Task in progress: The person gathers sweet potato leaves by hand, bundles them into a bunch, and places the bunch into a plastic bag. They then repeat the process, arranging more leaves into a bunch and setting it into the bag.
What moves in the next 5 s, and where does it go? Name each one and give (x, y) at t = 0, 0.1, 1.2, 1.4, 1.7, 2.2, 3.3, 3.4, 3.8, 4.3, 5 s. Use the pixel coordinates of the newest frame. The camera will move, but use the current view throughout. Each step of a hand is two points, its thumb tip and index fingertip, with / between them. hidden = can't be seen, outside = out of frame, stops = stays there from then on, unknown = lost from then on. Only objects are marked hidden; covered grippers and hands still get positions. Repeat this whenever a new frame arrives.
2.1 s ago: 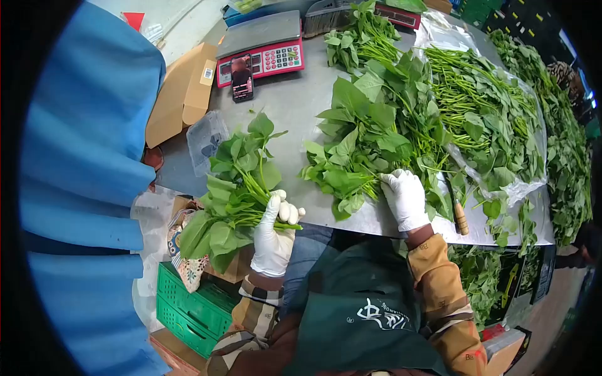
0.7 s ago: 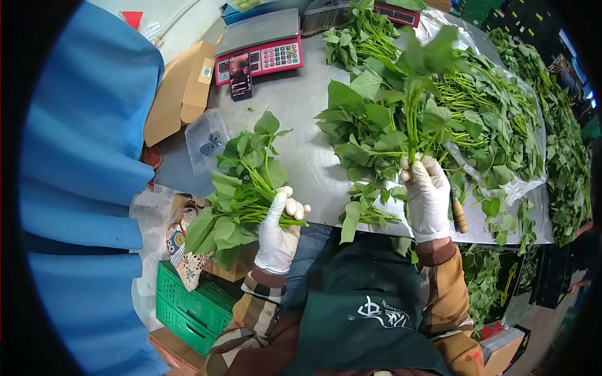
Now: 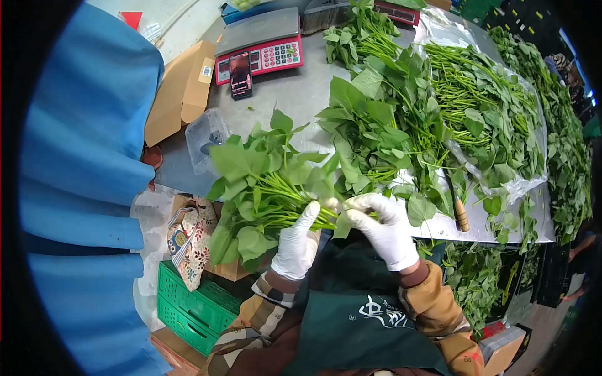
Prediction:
large bunch of sweet potato leaves: (263, 193) (258, 191) (240, 193) (273, 192) (303, 188) (280, 199) (270, 199) (259, 202) (227, 200) (227, 201) (278, 207)
small sweet potato sprig cluster: (364, 214) (364, 214) (364, 214) (364, 214) (364, 214) (364, 214) (364, 214) (364, 214) (364, 214) (373, 197) (404, 172)
left hand: (313, 206)/(313, 196) (301, 199)/(306, 192) (280, 193)/(290, 193) (334, 209)/(336, 207) (349, 230)/(346, 214) (326, 209)/(342, 204) (318, 204)/(329, 202) (302, 200)/(313, 199) (260, 193)/(269, 191) (261, 194)/(272, 190) (330, 216)/(331, 209)
right hand: (351, 215)/(351, 207) (388, 198)/(384, 190) (495, 173)/(477, 154) (403, 193)/(395, 180) (356, 229)/(355, 209) (343, 232)/(345, 206) (379, 212)/(383, 205) (420, 193)/(420, 189) (428, 202)/(430, 195) (393, 221)/(397, 213) (378, 214)/(378, 200)

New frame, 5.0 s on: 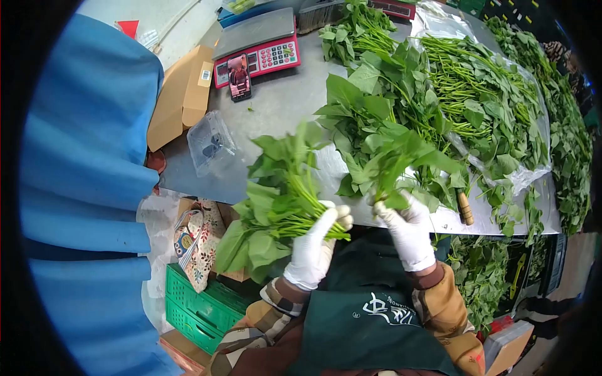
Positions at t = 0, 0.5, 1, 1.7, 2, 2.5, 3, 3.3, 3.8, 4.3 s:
large bunch of sweet potato leaves: (277, 205) (290, 206) (313, 201) (232, 183) (289, 197) (270, 202) (249, 204) (252, 203) (254, 202) (271, 201)
small sweet potato sprig cluster: (400, 164) (359, 175) hidden hidden hidden hidden hidden hidden hidden hidden
sweet potato sprigs: hidden hidden hidden hidden hidden hidden (378, 164) (380, 163) (418, 126) (364, 140)
left hand: (330, 212)/(331, 205) (351, 227)/(351, 214) (359, 231)/(363, 223) (280, 197)/(287, 191) (334, 217)/(336, 213) (315, 201)/(321, 195) (288, 199)/(296, 200) (291, 197)/(298, 198) (297, 199)/(302, 196) (315, 205)/(315, 197)
right hand: (377, 209)/(378, 194) (359, 220)/(358, 200) (364, 216)/(365, 209) (412, 190)/(411, 184) (348, 220)/(347, 205) (355, 232)/(358, 224) (410, 176)/(407, 170) (407, 174)/(403, 165) (414, 165)/(413, 164) (377, 191)/(375, 180)

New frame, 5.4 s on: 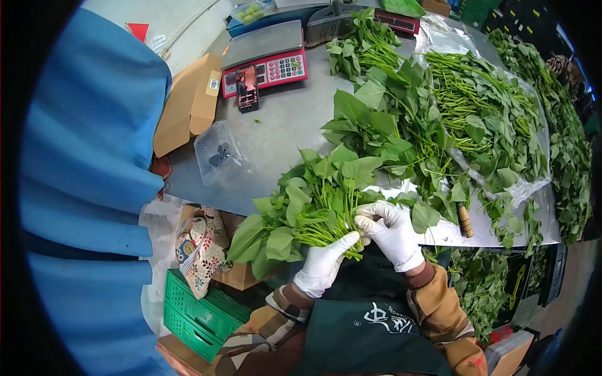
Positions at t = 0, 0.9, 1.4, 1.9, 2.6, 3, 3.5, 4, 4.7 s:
large bunch of sweet potato leaves: (301, 211) (280, 209) (279, 209) (278, 210) (279, 210) (278, 208) (279, 208) (267, 209) (263, 211)
broad-leaved sweet potato sprigs: (362, 127) (358, 145) (356, 168) (356, 168) (356, 168) (356, 168) (361, 172) (363, 158) (334, 145)
left hand: (354, 235)/(356, 220) (314, 219)/(321, 214) (314, 219)/(321, 213) (315, 219)/(321, 213) (315, 218)/(322, 213) (314, 219)/(319, 214) (313, 218)/(320, 212) (300, 211)/(305, 207) (308, 216)/(305, 205)
right hand: (359, 222)/(357, 215) (393, 180)/(390, 156) (379, 200)/(377, 179) (379, 201)/(378, 179) (379, 203)/(378, 181) (407, 167)/(408, 155) (396, 183)/(395, 172) (393, 185)/(397, 182) (366, 195)/(367, 194)

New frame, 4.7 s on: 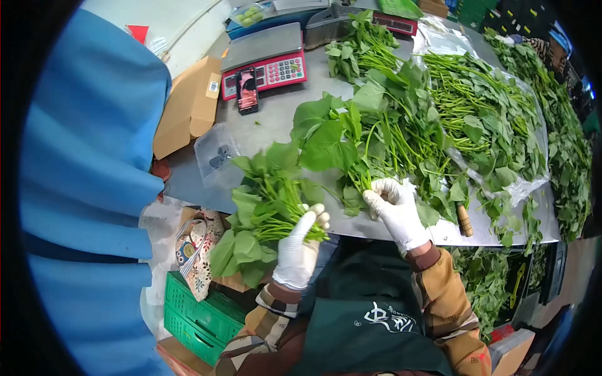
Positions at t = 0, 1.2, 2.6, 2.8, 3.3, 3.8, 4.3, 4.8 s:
large bunch of sweet potato leaves: (263, 211) (287, 207) (286, 206) (286, 206) (283, 202) (270, 200) (261, 190) (256, 186)
broad-leaved sweet potato sprigs: (334, 146) (307, 167) (319, 169) (323, 169) hidden hidden hidden hidden
left hand: (309, 216)/(305, 206) (332, 226)/(326, 209) (336, 225)/(325, 210) (335, 224)/(325, 211) (318, 220)/(310, 203) (303, 221)/(303, 209) (292, 213)/(293, 202) (284, 213)/(282, 195)
right hand: (365, 195)/(367, 193) (333, 213)/(338, 199) (345, 217)/(344, 202) (344, 215)/(347, 204) (338, 224)/(345, 209) (343, 218)/(345, 195) (367, 223)/(365, 208) (384, 201)/(386, 195)

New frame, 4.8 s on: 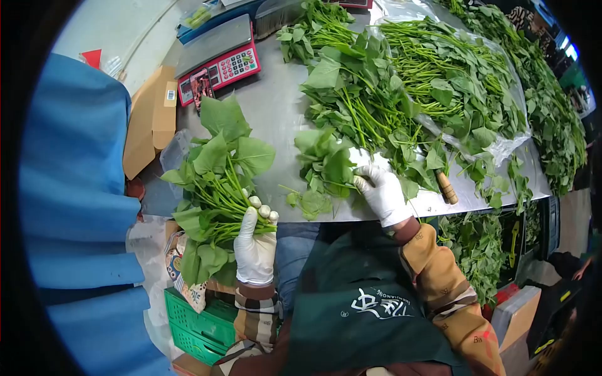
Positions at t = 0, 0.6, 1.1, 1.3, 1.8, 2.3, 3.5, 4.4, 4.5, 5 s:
large bunch of sweet potato leaves: (216, 190) (218, 193) (250, 196) (236, 203) (229, 203) (272, 190) (247, 210) (286, 182) (283, 184) (279, 184)
short sweet potato sprigs: (327, 162) (340, 133) (285, 157) hidden hidden hidden hidden hidden hidden hidden
left hand: (249, 212)/(245, 194) (249, 212)/(247, 197) (291, 211)/(291, 194) (272, 209)/(274, 199) (267, 209)/(270, 198) (280, 212)/(290, 204) (274, 211)/(284, 203) (320, 204)/(329, 201) (321, 204)/(331, 200) (321, 207)/(333, 204)
right hand: (356, 181)/(356, 174) (364, 172)/(360, 160) (325, 205)/(323, 193) (315, 213)/(317, 206) (360, 160)/(355, 160) (305, 224)/(310, 217) (462, 203)/(462, 194) (361, 148)/(372, 147) (362, 146)/(372, 147) (363, 138)/(363, 139)

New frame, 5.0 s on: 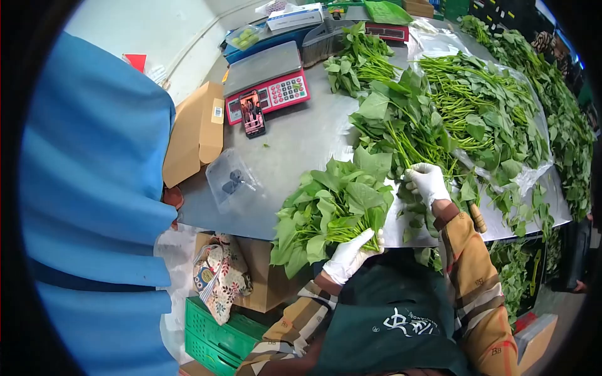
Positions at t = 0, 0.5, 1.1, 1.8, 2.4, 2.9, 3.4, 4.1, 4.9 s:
large bunch of sweet potato leaves: (329, 209) (329, 211) (334, 207) (318, 205) stops
long-stemmed sweet potato sprigs: (395, 136) (396, 119) (336, 191) hidden hidden hidden hidden hidden hidden
long-stemmed sweet potato sprigs: hidden hidden hidden hidden (400, 123) (386, 118) (395, 120) hidden hidden
left hand: (367, 232)/(377, 230) (366, 229)/(374, 229) (369, 220)/(375, 211) (359, 228)/(362, 219) (359, 229)/(367, 225) (360, 229)/(367, 224) (357, 227)/(361, 221) (349, 220)/(353, 215) (355, 223)/(358, 214)
right hand: (407, 171)/(406, 171) (420, 162)/(413, 164) (388, 228)/(386, 218) (379, 224)/(369, 202) (427, 161)/(426, 150) (423, 146)/(421, 147) (424, 165)/(418, 171) (415, 172)/(417, 165) (425, 170)/(416, 170)

